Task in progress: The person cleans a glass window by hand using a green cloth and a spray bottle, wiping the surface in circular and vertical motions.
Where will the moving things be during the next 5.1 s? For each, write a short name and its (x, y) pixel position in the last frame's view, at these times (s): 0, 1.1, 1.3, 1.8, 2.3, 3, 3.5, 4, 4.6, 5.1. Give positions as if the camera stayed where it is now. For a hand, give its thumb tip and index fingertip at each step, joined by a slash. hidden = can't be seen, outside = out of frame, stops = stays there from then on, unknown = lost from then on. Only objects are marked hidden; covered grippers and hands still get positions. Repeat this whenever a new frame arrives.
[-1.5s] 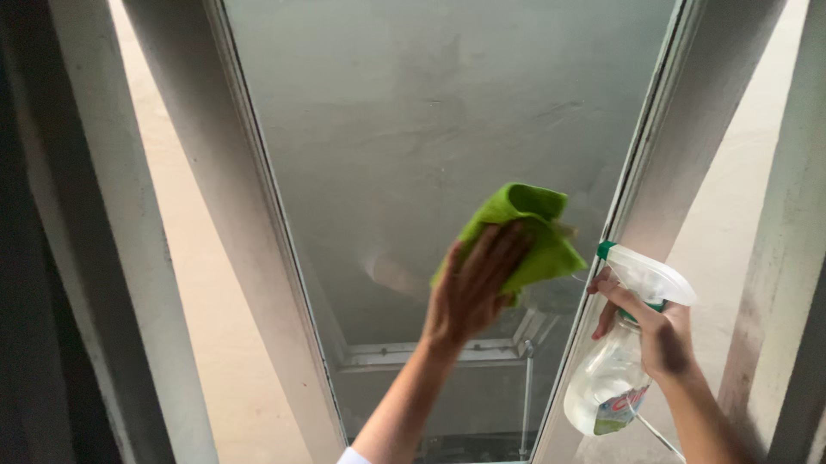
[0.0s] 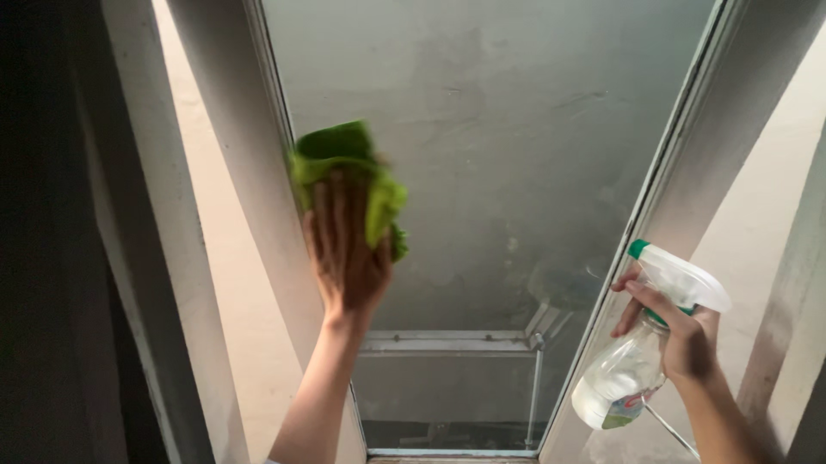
green cloth: (346, 184) (616, 196) (580, 200) (522, 194) (594, 186) (380, 197) (439, 204) (584, 212) (456, 216) (348, 243)
left hand: (381, 224)/(356, 179) (645, 262)/(660, 205) (570, 246)/(574, 204) (585, 245)/(574, 187) (623, 241)/(649, 186) (422, 249)/(425, 203) (482, 248)/(489, 200) (608, 263)/(633, 211) (486, 271)/(500, 225) (389, 288)/(390, 244)

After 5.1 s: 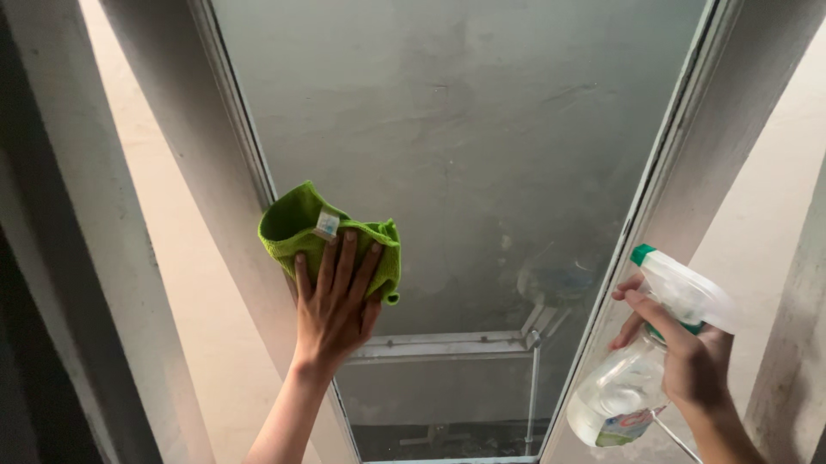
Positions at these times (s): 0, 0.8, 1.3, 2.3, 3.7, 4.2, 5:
green cloth: (330, 245) (551, 239) (557, 251) (350, 278) (457, 299) (348, 319) (553, 322)
left hand: (376, 291)/(374, 245) (573, 291)/(596, 244) (576, 304)/(599, 260) (400, 310)/(394, 271) (470, 338)/(486, 307) (384, 350)/(378, 317) (573, 365)/(588, 326)
right hand: (638, 296)/(635, 274) (640, 295)/(633, 281) (642, 298)/(637, 276) (631, 297)/(623, 283) (632, 303)/(625, 286) (616, 306)/(605, 296) (617, 306)/(607, 290)

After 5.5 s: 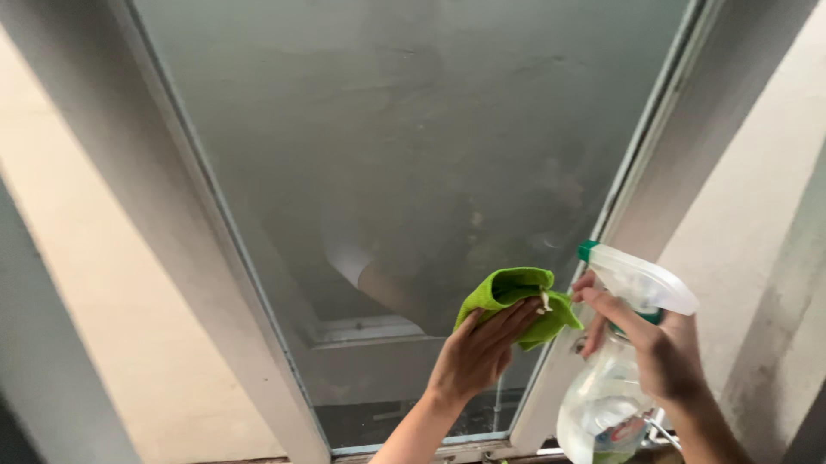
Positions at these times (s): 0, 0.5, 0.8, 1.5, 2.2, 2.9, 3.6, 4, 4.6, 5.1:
green cloth: (519, 307) (355, 334) (363, 340) (490, 342) (348, 262) (357, 288) (361, 261) (512, 222) (666, 206) (651, 201)
clear spray bottle with green nozzle: (622, 353) (617, 356) (616, 355) (615, 356) (449, 400) (345, 382) (297, 442) (321, 429) (461, 391) (308, 408)
left hand: (509, 342)/(540, 312) (355, 362)/(344, 330) (370, 369)/(364, 334) (471, 371)/(497, 352) (409, 305)/(384, 254) (373, 412)/(315, 326) (315, 372)/(273, 356) (344, 361)/(332, 350) (487, 327)/(473, 328) (316, 345)/(311, 340)
right hand: (594, 296)/(584, 276) (592, 297)/(582, 276) (592, 298)/(581, 278) (590, 298)/(578, 274) (414, 350)/(405, 354) (319, 324)/(348, 277) (331, 295)/(309, 265) (495, 235)/(510, 215) (660, 228)/(707, 209) (641, 226)/(687, 210)

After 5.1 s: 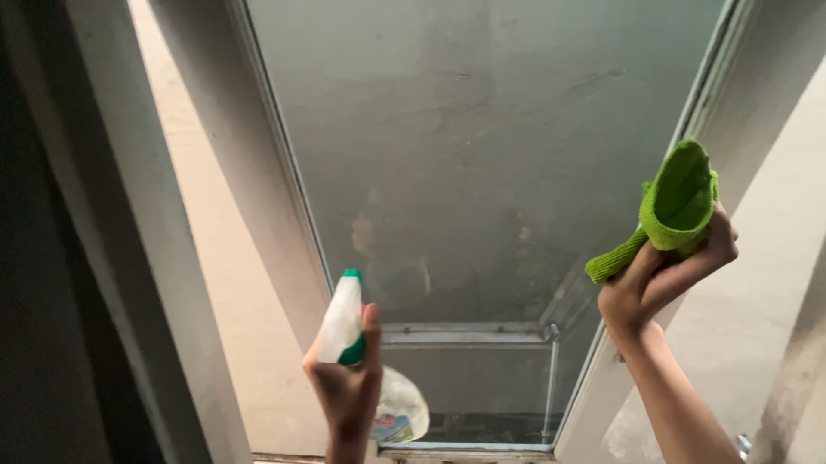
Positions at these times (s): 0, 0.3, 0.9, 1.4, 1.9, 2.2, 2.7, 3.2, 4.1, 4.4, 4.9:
green cloth: (671, 206) (681, 216) (714, 248) (451, 266) (525, 261) (556, 224) (439, 253) (564, 263) (409, 236) (387, 289) (461, 231)
clear spray bottle with green nozzle: (365, 365) (397, 377) (454, 375) (357, 394) (340, 396) (331, 374) (308, 341) (294, 351) stops
left hand: (375, 313)/(370, 312) (411, 322)/(402, 327) (475, 319)/(471, 319) (367, 336)/(366, 337) (349, 340)/(350, 343) (347, 317)/(346, 315) (326, 290)/(328, 287) (314, 295)/(314, 291) (307, 299)/(308, 297) (306, 300)/(310, 296) (299, 298)/(305, 294)
right hand: (663, 229)/(704, 214) (668, 235)/(712, 219) (638, 271)/(703, 258) (425, 293)/(415, 263) (490, 287)/(497, 247) (515, 239)/(539, 192) (415, 277)/(413, 239) (520, 282)/(544, 239) (382, 257)/(390, 212) (367, 313)/(356, 281) (425, 248)/(438, 208)

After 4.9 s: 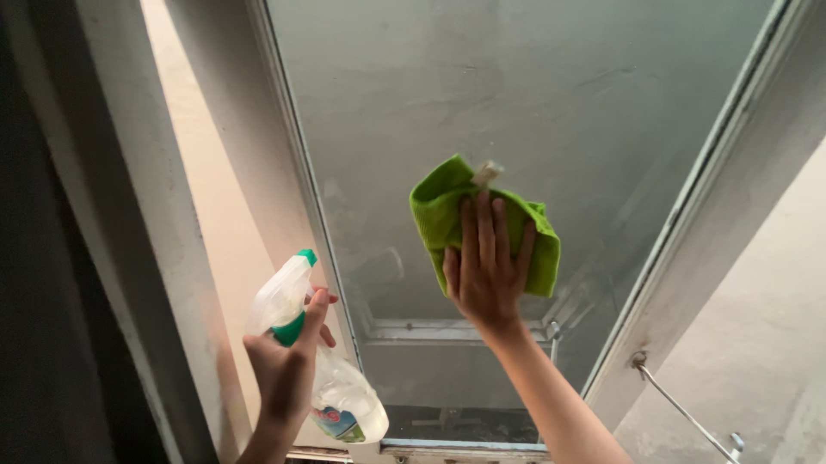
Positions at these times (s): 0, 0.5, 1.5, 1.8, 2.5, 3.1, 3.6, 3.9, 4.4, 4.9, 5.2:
green cloth: (484, 232) (373, 235) (617, 209) (540, 189) (371, 230) (551, 198) (613, 203) (547, 201) (366, 234) (457, 220) (578, 206)
right hand: (447, 248)/(462, 209) (340, 253)/(330, 217) (572, 231)/(609, 187) (504, 214)/(537, 164) (346, 255)/(338, 214) (507, 232)/(524, 186) (561, 230)/(604, 183) (507, 222)/(543, 174) (335, 256)/(330, 216) (420, 250)/(429, 209) (531, 234)/(552, 192)

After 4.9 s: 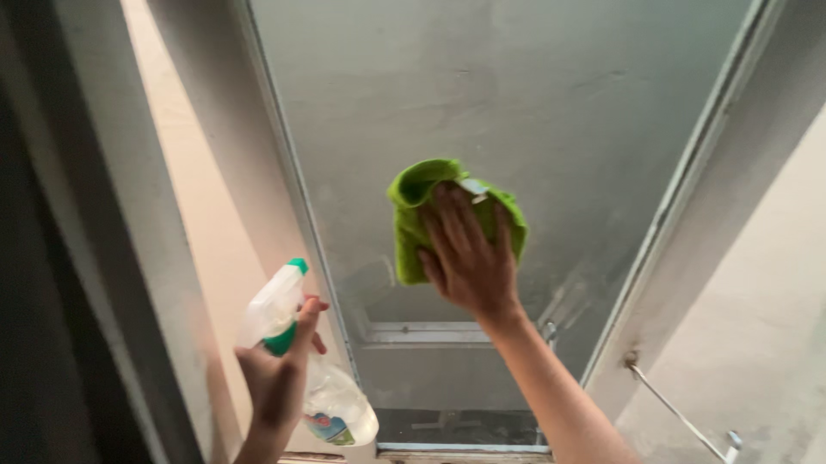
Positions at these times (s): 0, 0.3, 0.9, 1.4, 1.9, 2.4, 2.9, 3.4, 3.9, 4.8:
green cloth: (456, 220) (575, 204) (569, 220) (364, 259) (431, 255) (600, 244) (558, 251) (367, 277) (388, 270) (579, 265)
clear spray bottle with green nozzle: (305, 358) (303, 354) (306, 358) (311, 363) (302, 361) (302, 349) (294, 353) (291, 368) (283, 368) (288, 359)
left hand: (314, 305)/(314, 297) (314, 302)/(314, 295) (316, 306)/(318, 299) (318, 310)/(319, 302) (311, 307)/(312, 300) (316, 296)/(317, 294) (309, 299)/(309, 293) (307, 312)/(308, 307) (296, 314)/(298, 306) (304, 307)/(304, 303)
right hand: (420, 251)/(429, 210) (529, 233)/(549, 192) (521, 236)/(562, 195) (335, 282)/(332, 243) (405, 279)/(406, 242) (556, 266)/(587, 224) (517, 270)/(543, 231) (339, 304)/(331, 268) (370, 303)/(359, 264) (533, 285)/(551, 255)

